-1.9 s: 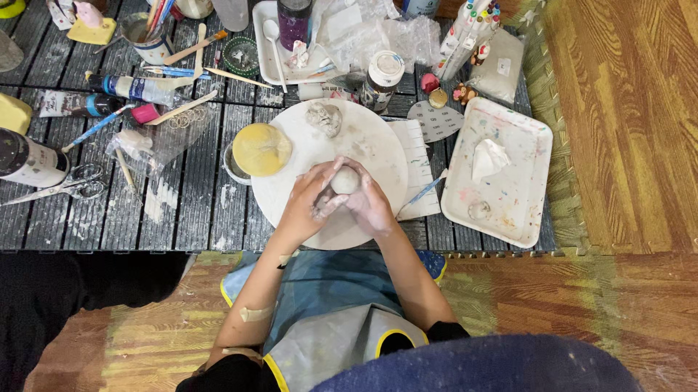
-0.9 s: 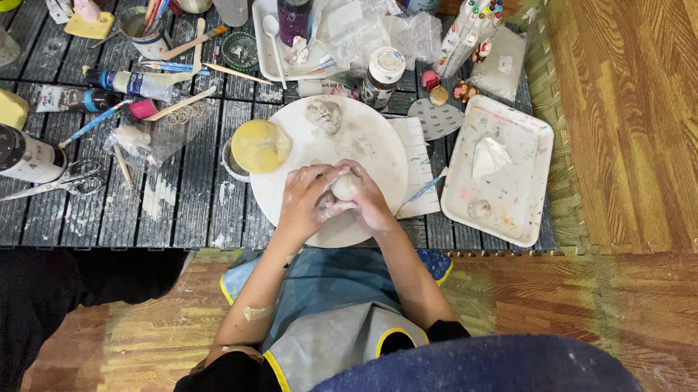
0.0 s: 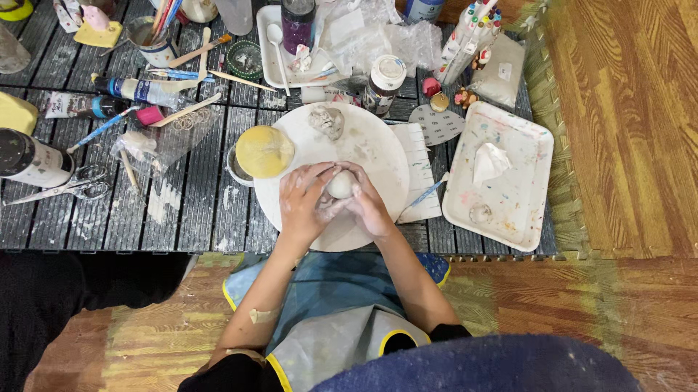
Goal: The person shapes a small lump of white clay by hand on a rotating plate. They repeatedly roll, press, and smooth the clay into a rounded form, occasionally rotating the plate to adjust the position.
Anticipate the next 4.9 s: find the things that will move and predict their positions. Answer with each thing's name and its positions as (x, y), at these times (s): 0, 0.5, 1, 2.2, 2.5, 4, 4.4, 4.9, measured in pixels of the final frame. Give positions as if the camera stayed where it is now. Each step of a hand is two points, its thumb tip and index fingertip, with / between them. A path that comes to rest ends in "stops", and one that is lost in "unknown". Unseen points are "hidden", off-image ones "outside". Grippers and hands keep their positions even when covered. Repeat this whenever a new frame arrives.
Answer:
right hand: (354, 188)/(341, 166) (346, 193)/(344, 167) (346, 194)/(347, 163) (349, 192)/(345, 175) (371, 180)/(354, 169) (351, 189)/(344, 160) (346, 191)/(341, 166) (346, 192)/(344, 164)

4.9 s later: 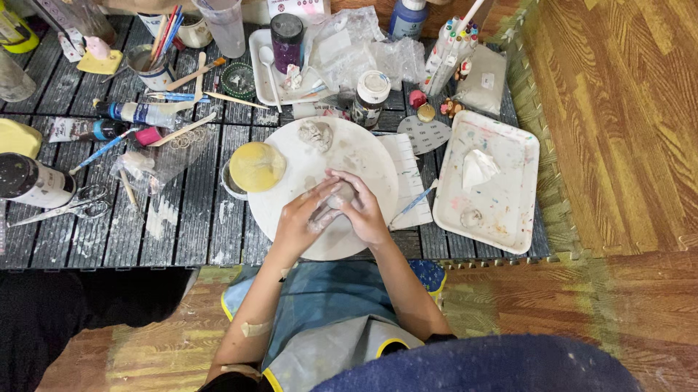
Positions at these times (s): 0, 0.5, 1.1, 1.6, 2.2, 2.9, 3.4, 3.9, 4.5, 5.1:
smooth ball of white clay: (340, 195) (343, 192) (343, 191) (334, 194) (336, 196) (337, 198) (338, 200) (331, 194) (304, 184) (311, 180)
left hand: (338, 212)/(334, 187) (337, 209)/(331, 181) (335, 206)/(326, 178) (337, 211)/(330, 179) (334, 214)/(333, 182) (334, 214)/(331, 181) (334, 217)/(334, 182) (329, 208)/(324, 179) (315, 192)/(305, 166) (304, 188)/(303, 166)
right hand: (337, 201)/(335, 174) (338, 200)/(342, 178) (350, 190)/(349, 178) (339, 197)/(331, 176) (347, 191)/(334, 175) (352, 188)/(335, 177) (343, 196)/(336, 183) (344, 192)/(336, 175) (320, 142)/(309, 116) (314, 188)/(311, 164)

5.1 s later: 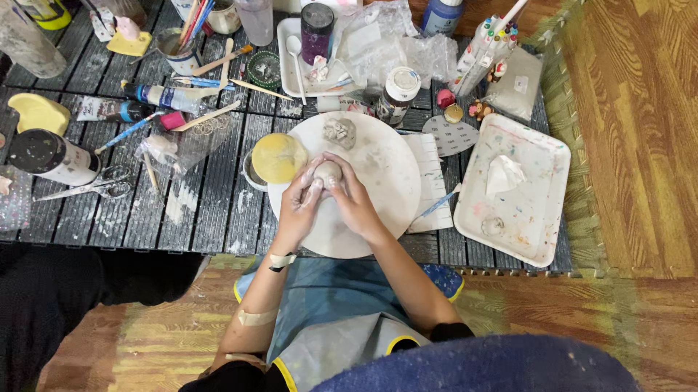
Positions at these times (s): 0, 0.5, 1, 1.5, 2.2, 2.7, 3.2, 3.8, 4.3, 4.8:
smooth ball of white clay: (327, 174) (338, 183) (342, 187) (336, 187) (338, 188) (336, 180) (335, 190) (336, 189) (339, 182) (336, 188)
left hand: (320, 182)/(321, 159) (341, 201)/(335, 166) (347, 205)/(332, 177) (344, 202)/(334, 176) (345, 204)/(336, 176) (343, 201)/(329, 170) (345, 203)/(328, 174) (345, 204)/(331, 175) (342, 200)/(332, 165) (344, 204)/(336, 167)
right hand: (330, 182)/(328, 157) (353, 174)/(334, 161) (346, 187)/(343, 167) (343, 193)/(336, 169) (345, 189)/(338, 173) (340, 196)/(340, 163) (343, 188)/(333, 177) (345, 186)/(335, 175) (343, 191)/(343, 167) (359, 178)/(350, 175)

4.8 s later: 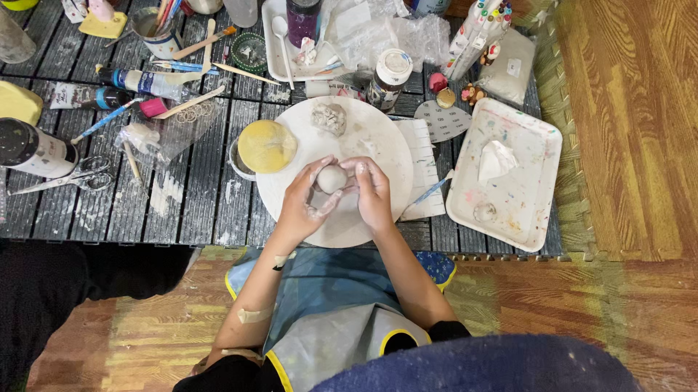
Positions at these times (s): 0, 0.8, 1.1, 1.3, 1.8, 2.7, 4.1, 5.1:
smooth ball of white clay: (332, 179) (337, 175) (338, 174) (336, 174) (334, 177) (331, 176) (313, 175) (329, 186)
left hand: (340, 195)/(331, 157) (340, 198)/(329, 158) (337, 197)/(331, 160) (339, 195)/(324, 156) (340, 195)/(328, 162) (334, 196)/(315, 156) (328, 189)/(300, 160) (339, 206)/(330, 171)
right hand: (355, 168)/(345, 165) (335, 184)/(336, 159) (330, 188)/(334, 156) (332, 186)/(336, 152) (350, 170)/(341, 152) (328, 190)/(331, 161) (329, 185)/(324, 160) (346, 182)/(324, 167)

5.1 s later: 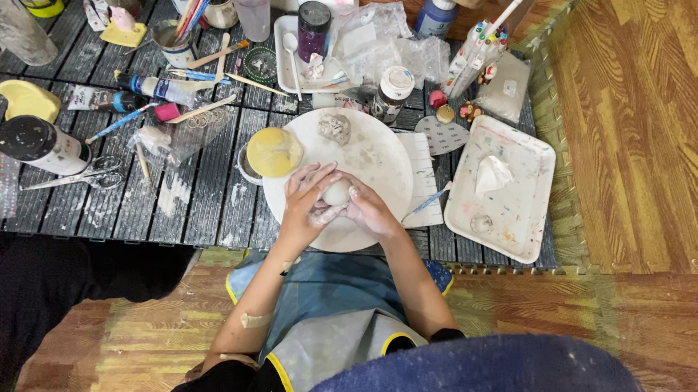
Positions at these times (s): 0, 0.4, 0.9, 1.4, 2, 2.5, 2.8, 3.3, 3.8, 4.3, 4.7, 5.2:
smooth ball of white clay: (336, 193) (341, 198) (341, 191) (337, 194) (331, 201) (332, 198) (335, 199) (337, 201) (337, 200) (340, 205) stops
left hand: (345, 212)/(338, 177) (352, 214)/(342, 177) (349, 211)/(339, 174) (348, 209)/(337, 175) (346, 216)/(340, 185) (346, 214)/(340, 181) (347, 217)/(338, 181) (347, 220)/(340, 184) (351, 220)/(344, 184) (348, 223)/(348, 190) stops
right hand: (353, 190)/(332, 174) (358, 178)/(337, 166) (361, 178)/(335, 166) (353, 193)/(332, 169) (345, 206)/(336, 178) (348, 197)/(330, 177) (347, 200)/(332, 176) (346, 207)/(333, 176) (354, 194)/(332, 176) (345, 216)/(336, 183) (353, 198)/(331, 181) (348, 208)/(338, 187)

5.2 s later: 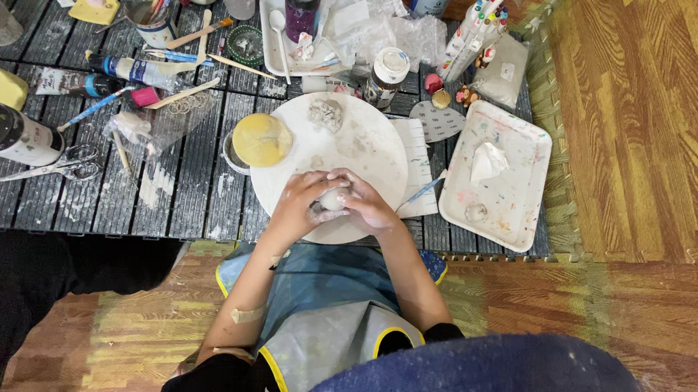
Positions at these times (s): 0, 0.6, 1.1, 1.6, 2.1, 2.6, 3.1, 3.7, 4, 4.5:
smooth ball of white clay: (335, 197) (329, 186) (333, 183) (336, 186) (331, 188) (331, 189) (335, 190) stops
left hand: (341, 218)/(341, 182) (337, 204)/(325, 171) (336, 203)/(326, 172) (336, 204)/(331, 174) (337, 204)/(327, 173) (338, 205)/(327, 174) (336, 208)/(332, 177) (335, 206)/(337, 178) (336, 207)/(338, 181) (335, 206)/(334, 176)
right hand: (341, 199)/(331, 177) (352, 181)/(336, 160) (340, 192)/(331, 162) (338, 195)/(336, 163) (344, 187)/(335, 162) (343, 188)/(334, 165) (345, 187)/(338, 169) (344, 189)/(342, 173) (342, 187)/(344, 180) (337, 195)/(340, 173)

